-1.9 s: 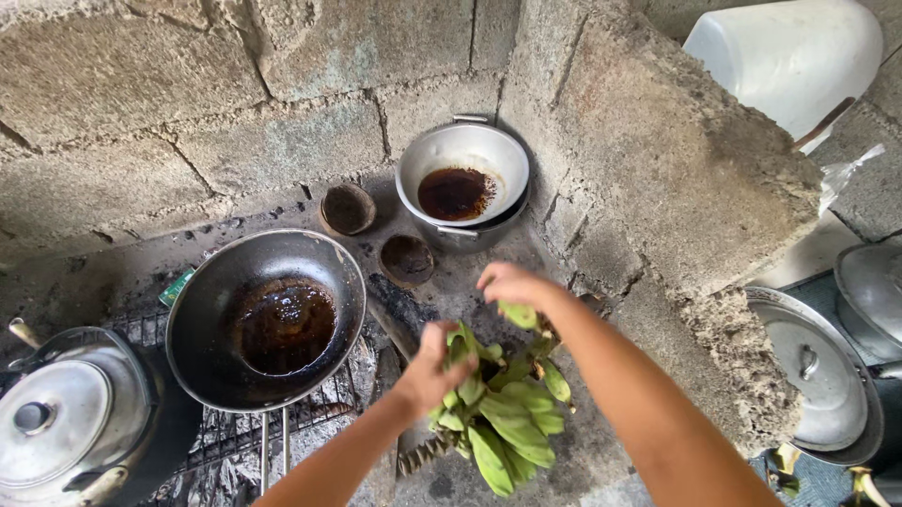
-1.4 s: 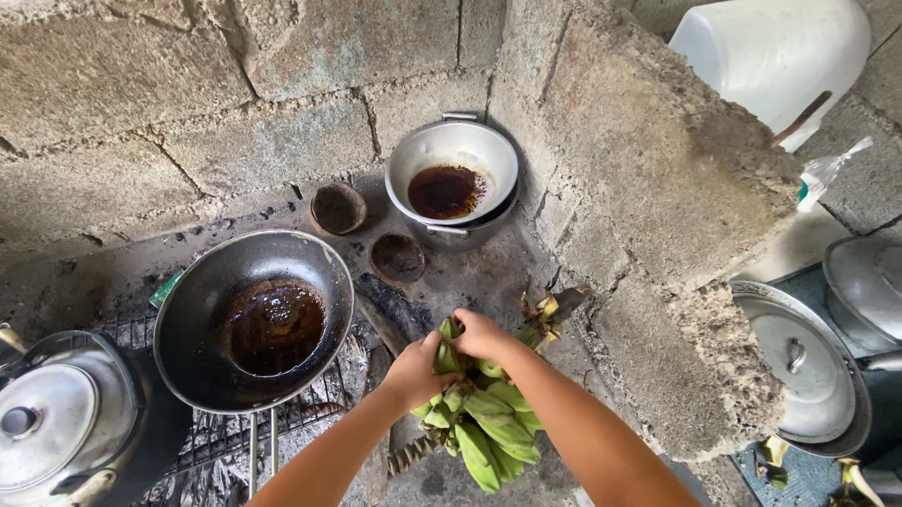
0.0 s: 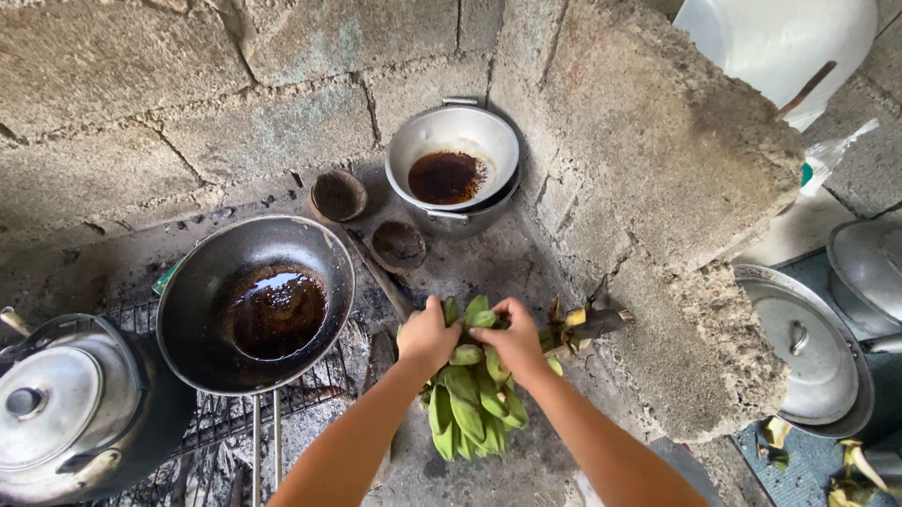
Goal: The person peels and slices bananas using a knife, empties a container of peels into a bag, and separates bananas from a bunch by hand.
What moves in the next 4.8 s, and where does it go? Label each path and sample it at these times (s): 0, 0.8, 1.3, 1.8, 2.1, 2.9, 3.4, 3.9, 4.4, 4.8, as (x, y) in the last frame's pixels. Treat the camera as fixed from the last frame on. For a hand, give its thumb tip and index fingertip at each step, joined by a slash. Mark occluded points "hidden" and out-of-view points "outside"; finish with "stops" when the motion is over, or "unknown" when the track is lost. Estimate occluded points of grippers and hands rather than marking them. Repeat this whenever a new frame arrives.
large bunch of green bananas on a stalk: (472, 383) (468, 371) (463, 360) stops
pair of green bananas: hidden (482, 320) (533, 279) (464, 243) (416, 242) (415, 263) (437, 265) (418, 269) (421, 259) (423, 261)
left hand: (459, 325)/(434, 315) (449, 289)/(430, 281) (479, 249)/(465, 250) (476, 275)/(455, 216) (429, 235)/(408, 234) (436, 266)/(400, 255) (461, 276)/(420, 253) (443, 278)/(399, 260) (439, 266)/(407, 251) (442, 270)/(407, 252)
right hand: (474, 331)/(490, 319) (465, 329)/(475, 319) (527, 227)/(513, 254) (483, 199)/(471, 207) (464, 236)/(463, 225) (487, 299)/(488, 313) (488, 291)/(490, 293) (448, 277)/(449, 289) (458, 301)/(468, 301) (457, 313)/(469, 309)

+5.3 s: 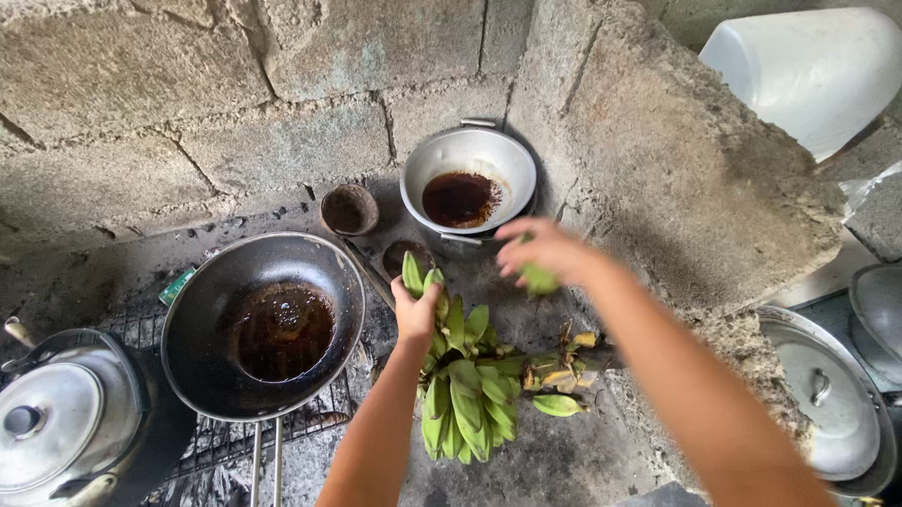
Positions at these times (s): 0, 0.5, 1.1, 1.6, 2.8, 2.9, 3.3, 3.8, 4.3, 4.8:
pair of green bananas: (421, 280) (426, 280) (429, 291) (425, 302) (446, 254) (523, 226) (879, 403) (769, 465) (779, 482) outside
small cluster of green bananas: hidden (486, 308) (487, 338) (482, 346) (743, 331) (799, 354) outside (821, 491) outside outside
left hand: (436, 285)/(410, 274) (444, 287)/(410, 272) (448, 304)/(415, 280) (447, 316)/(409, 291) (464, 268)/(422, 237) (536, 253)/(495, 206) outside/(836, 344) (769, 498)/(760, 445) (774, 480)/(780, 450) (741, 422)/(727, 390)
right hand: (504, 259)/(499, 237) (470, 324)/(491, 301) (457, 313)/(458, 304) (452, 347)/(444, 330) (715, 305)/(720, 264) (778, 320)/(773, 280) outside outside/(805, 498) outside/(804, 497) (821, 485)/(825, 450)

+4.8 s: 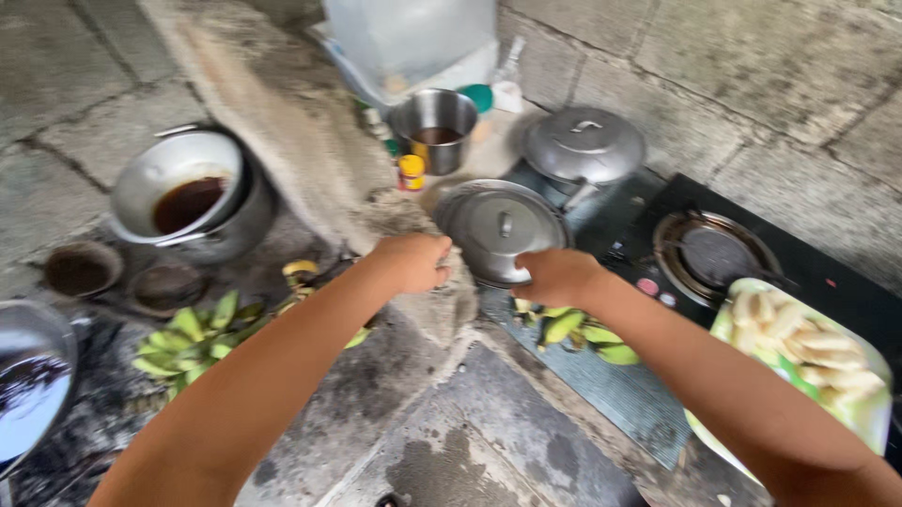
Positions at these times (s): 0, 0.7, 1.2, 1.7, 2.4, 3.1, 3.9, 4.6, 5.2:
large bunch of green bananas on a stalk: (204, 345) (241, 366) (252, 365) (273, 369) (274, 373) (220, 359) (223, 365) (217, 374) (217, 374)
single green banana: (358, 338) (366, 342) (312, 303) (275, 318) hidden hidden hidden hidden hidden
handful of green bananas: hidden hidden hidden hidden hidden hidden (243, 321) (155, 293) (132, 317)
left hand: (445, 277)/(436, 259) (249, 337)/(232, 323) (232, 290)/(241, 294) (200, 303)/(182, 294) (243, 333)/(226, 324) (222, 372)/(232, 332) (234, 355)/(213, 346) (146, 279)/(168, 272) (42, 307)/(117, 275)
right hand: (513, 294)/(521, 269) (386, 349)/(388, 341) (320, 314)/(326, 306) (261, 290)/(276, 287) (262, 304)/(274, 297) (275, 322)/(256, 300) (229, 309)/(252, 305) (123, 250)/(131, 265) (129, 253)/(144, 278)

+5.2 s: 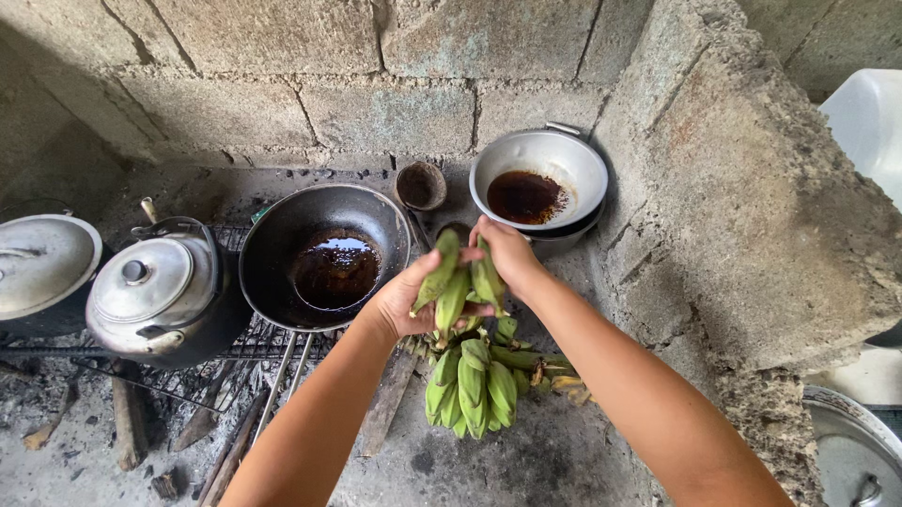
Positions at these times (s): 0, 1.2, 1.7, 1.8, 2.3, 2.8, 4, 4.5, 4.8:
handful of green bananas: (455, 282) (446, 296) (451, 303) (453, 298) (451, 295) (452, 306) outside outside outside
left hand: (430, 247)/(481, 249) (439, 274)/(447, 272) (449, 280)/(456, 278) (452, 282)/(457, 277) (459, 289)/(459, 283) (478, 325)/(468, 307) outside outside outside
right hand: (480, 219)/(472, 245) (534, 292)/(519, 278) (486, 385)/(480, 357) (483, 342)/(486, 327) (485, 298)/(494, 312) (509, 285)/(531, 283) outside outside outside

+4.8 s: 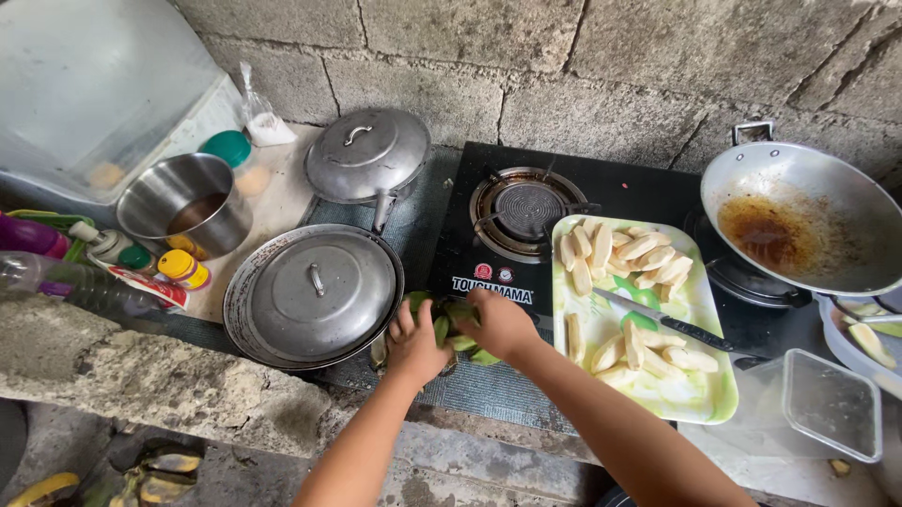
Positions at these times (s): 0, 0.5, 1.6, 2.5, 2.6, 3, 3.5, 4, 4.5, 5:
handful of green bananas: (451, 330) (481, 337) stops
short green banana: (469, 335) (539, 264) (754, 283) (854, 321) (842, 313) (790, 258) (704, 267) (781, 254) (850, 260) (799, 265)
black-handled kitchen knife: (662, 320) (662, 320) (775, 299) (875, 338) (864, 327) (800, 364) (760, 382) outside outside (881, 304)
left hand: (453, 355)/(426, 304) (550, 243)/(561, 257) (749, 313)/(749, 285) (828, 342)/(852, 302) (826, 337)/(841, 293) (814, 277)/(810, 237) (716, 258)/(716, 256) (778, 224)/(786, 238) (827, 234)/(856, 256) (782, 237)/(786, 252)
right hand: (462, 329)/(474, 308) (584, 280)/(591, 251) (797, 331)/(785, 289) outside (900, 331)/(896, 349) (832, 359)/(803, 352) (786, 379)/(763, 363) outside outside outside

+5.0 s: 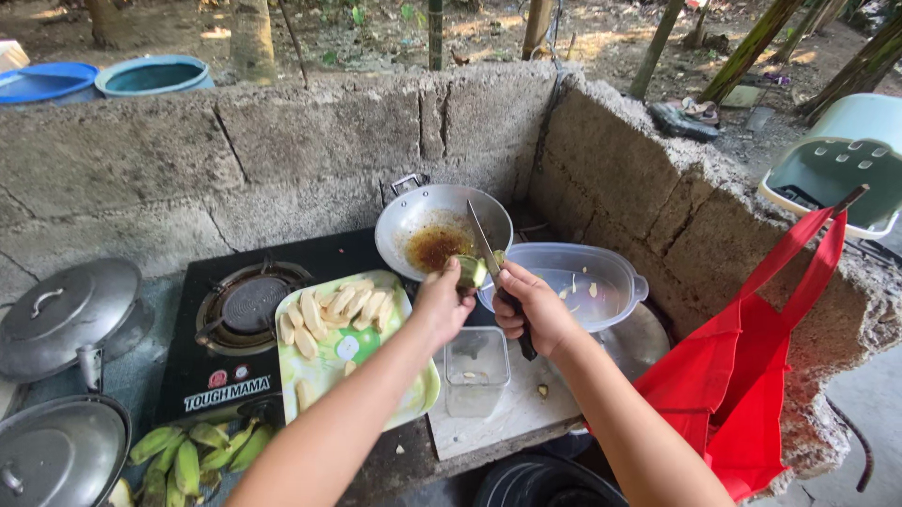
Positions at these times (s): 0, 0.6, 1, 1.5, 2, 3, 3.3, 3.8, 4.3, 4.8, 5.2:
short green banana: (468, 273) (434, 290) (442, 288) (476, 279) (474, 272) (423, 309) (434, 320) (474, 273) (483, 267) (503, 272) (504, 276)
black-handled kitchen knife: (499, 279) (503, 366) (508, 363) (493, 311) (486, 290) (506, 315) (511, 322) (493, 314) (499, 298) (517, 287) (517, 268)
strip of green banana peel: hidden hidden hidden hidden hidden (479, 317) (486, 376) stops
left hand: (449, 260)/(457, 269) (423, 270)/(432, 285) (432, 267)/(441, 286) (460, 265)/(476, 283) (457, 256)/(474, 272) (417, 287)/(424, 309) (427, 298)/(435, 322) (463, 250)/(487, 270) (474, 249)/(494, 265) (488, 248)/(507, 265) (491, 250)/(508, 269)
right hand: (503, 276)/(503, 286) (499, 356)/(488, 338) (508, 354)/(500, 336) (494, 322)/(491, 269) (495, 304)/(489, 261) (515, 337)/(519, 311) (521, 341)/(520, 317) (496, 329)/(500, 273) (501, 310)/(502, 257) (521, 306)/(526, 251) (523, 288)/(520, 253)

